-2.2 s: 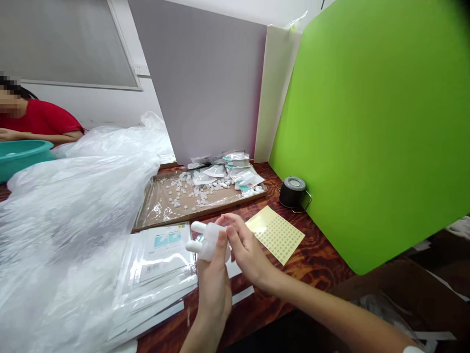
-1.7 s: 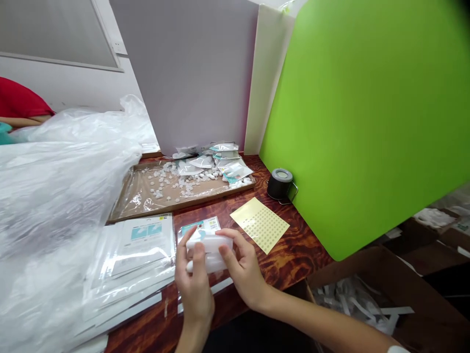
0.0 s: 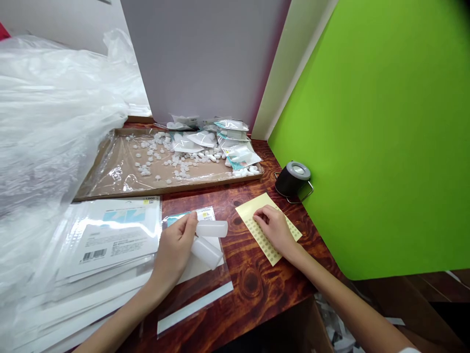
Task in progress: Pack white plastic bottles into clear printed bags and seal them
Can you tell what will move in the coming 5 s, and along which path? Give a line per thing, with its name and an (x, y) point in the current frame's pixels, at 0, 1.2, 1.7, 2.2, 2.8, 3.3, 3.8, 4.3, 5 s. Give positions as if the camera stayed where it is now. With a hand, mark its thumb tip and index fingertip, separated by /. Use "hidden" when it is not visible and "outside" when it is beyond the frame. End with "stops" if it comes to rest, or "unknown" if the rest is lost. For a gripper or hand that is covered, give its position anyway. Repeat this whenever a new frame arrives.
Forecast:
pair of white plastic bottles: (205, 240) (202, 236) (203, 245) (206, 246) (207, 245) (204, 247) outside outside (259, 284)
clear printed bag: (192, 267) (192, 267) (192, 267) (192, 267) (192, 267) (192, 267) (192, 267) (199, 288) (230, 268)
left hand: (198, 214)/(193, 235) (193, 211)/(189, 235) (199, 218)/(195, 241) (199, 219)/(194, 243) (198, 220)/(196, 242) (198, 221)/(197, 242) (207, 318)/outside outside/(216, 320) (262, 334)/(268, 291)
right hand: (256, 216)/(255, 220) (252, 231)/(251, 238) (216, 265)/(212, 281) (215, 271)/(212, 280) (217, 267)/(213, 266) (212, 263)/(209, 270) outside (293, 342)/(281, 328) (272, 289)/(275, 277)

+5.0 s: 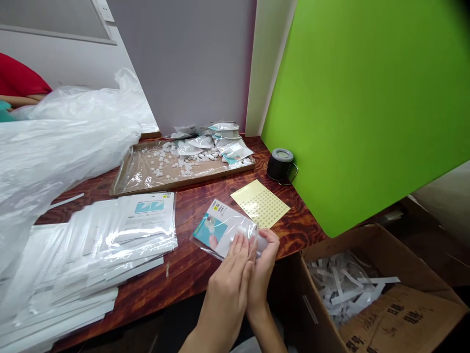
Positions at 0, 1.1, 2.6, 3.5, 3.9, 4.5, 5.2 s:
pair of white plastic bottles: (246, 238) (210, 239) (201, 252) hidden hidden hidden hidden
clear printed bag: (226, 232) (214, 238) (211, 240) (218, 253) (215, 246) (215, 255) (211, 248)
left hand: (247, 266)/(252, 241) (229, 263)/(238, 239) (173, 199)/(209, 207) (183, 228)/(184, 229) (195, 231)/(195, 231) (194, 236)/(186, 237) (181, 229)/(180, 233)
right hand: (255, 240)/(259, 234) (220, 246)/(216, 229) (223, 243)/(219, 234) (236, 217)/(235, 213) (231, 223)/(226, 220) (235, 226)/(235, 225) (231, 225)/(232, 229)

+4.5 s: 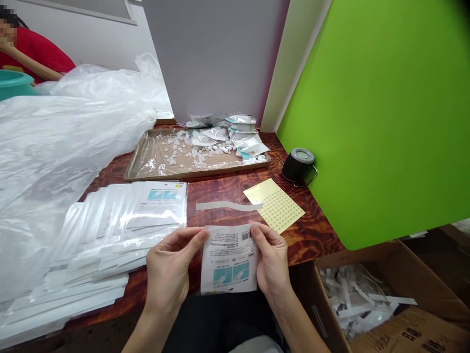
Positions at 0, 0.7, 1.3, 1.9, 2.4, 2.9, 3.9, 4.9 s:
clear printed bag: (228, 253) (223, 245) (245, 241) (242, 246) (245, 245) (238, 246) (234, 250) (223, 240)
left hand: (210, 231)/(201, 231) (197, 222)/(194, 226) (210, 273)/(214, 277) (198, 263)/(203, 254) (214, 265)/(224, 261) (204, 264)/(210, 270) (206, 265)/(213, 259) (183, 249)/(187, 246)
right hand: (253, 226)/(252, 225) (248, 224)/(248, 228) (276, 217)/(272, 224) (272, 232)/(252, 223) (269, 228)/(256, 227) (260, 229)/(248, 229) (248, 230)/(245, 225) (234, 232)/(237, 231)

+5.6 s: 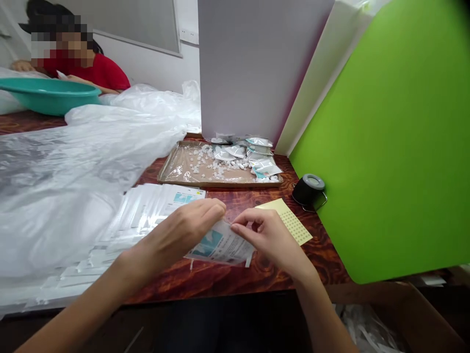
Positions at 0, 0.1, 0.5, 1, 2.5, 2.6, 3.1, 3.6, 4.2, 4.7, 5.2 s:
clear printed bag: (221, 242) (223, 244) (231, 227) (230, 231) (224, 233) (225, 233) (231, 235) (232, 236) (237, 235) (244, 241) (245, 239)
left hand: (216, 220)/(222, 226) (222, 210)/(222, 219) (211, 216)/(213, 222) (217, 225)/(213, 234) (211, 226)/(207, 229) (212, 227)/(208, 231) (218, 230)/(214, 235) (219, 228)/(217, 237) (224, 260)/(214, 278) (229, 263)/(217, 288) (230, 266)/(223, 289)
right hand: (231, 226)/(230, 236) (229, 221)/(232, 230) (250, 210)/(251, 220) (249, 220)/(246, 232) (244, 222)/(234, 235) (243, 223)/(237, 237) (249, 221)/(252, 235) (249, 227)/(250, 236) (253, 226)/(256, 233) (241, 270)/(239, 278) (230, 280)/(228, 286)

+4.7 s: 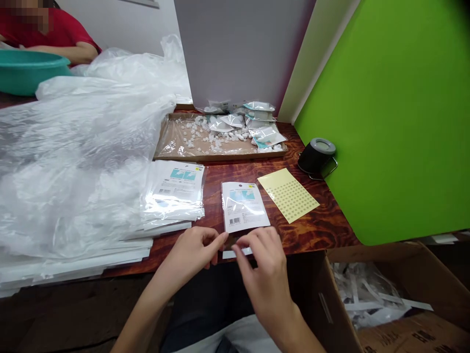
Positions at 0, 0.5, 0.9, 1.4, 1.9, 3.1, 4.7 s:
right hand: (243, 240)/(241, 246) (232, 249)/(230, 254) (233, 248)/(234, 254) (238, 247)/(237, 251) (236, 249)/(232, 254) (230, 245)/(228, 250) (349, 272)/(339, 260)

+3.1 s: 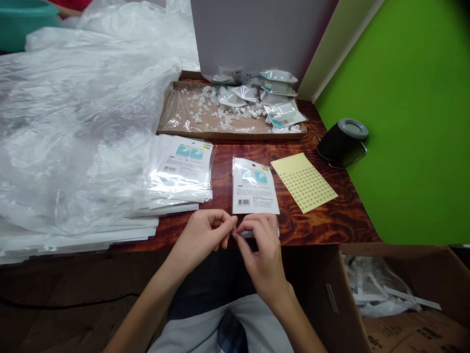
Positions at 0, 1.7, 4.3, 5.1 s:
pair of white plastic bottles: hidden hidden (246, 257) (245, 239)
clear printed bag: (255, 192) hidden (239, 243) (241, 228)
right hand: (239, 232)/(237, 237) (371, 272)/(361, 259) (267, 207)/(257, 208) (272, 195)/(269, 202)

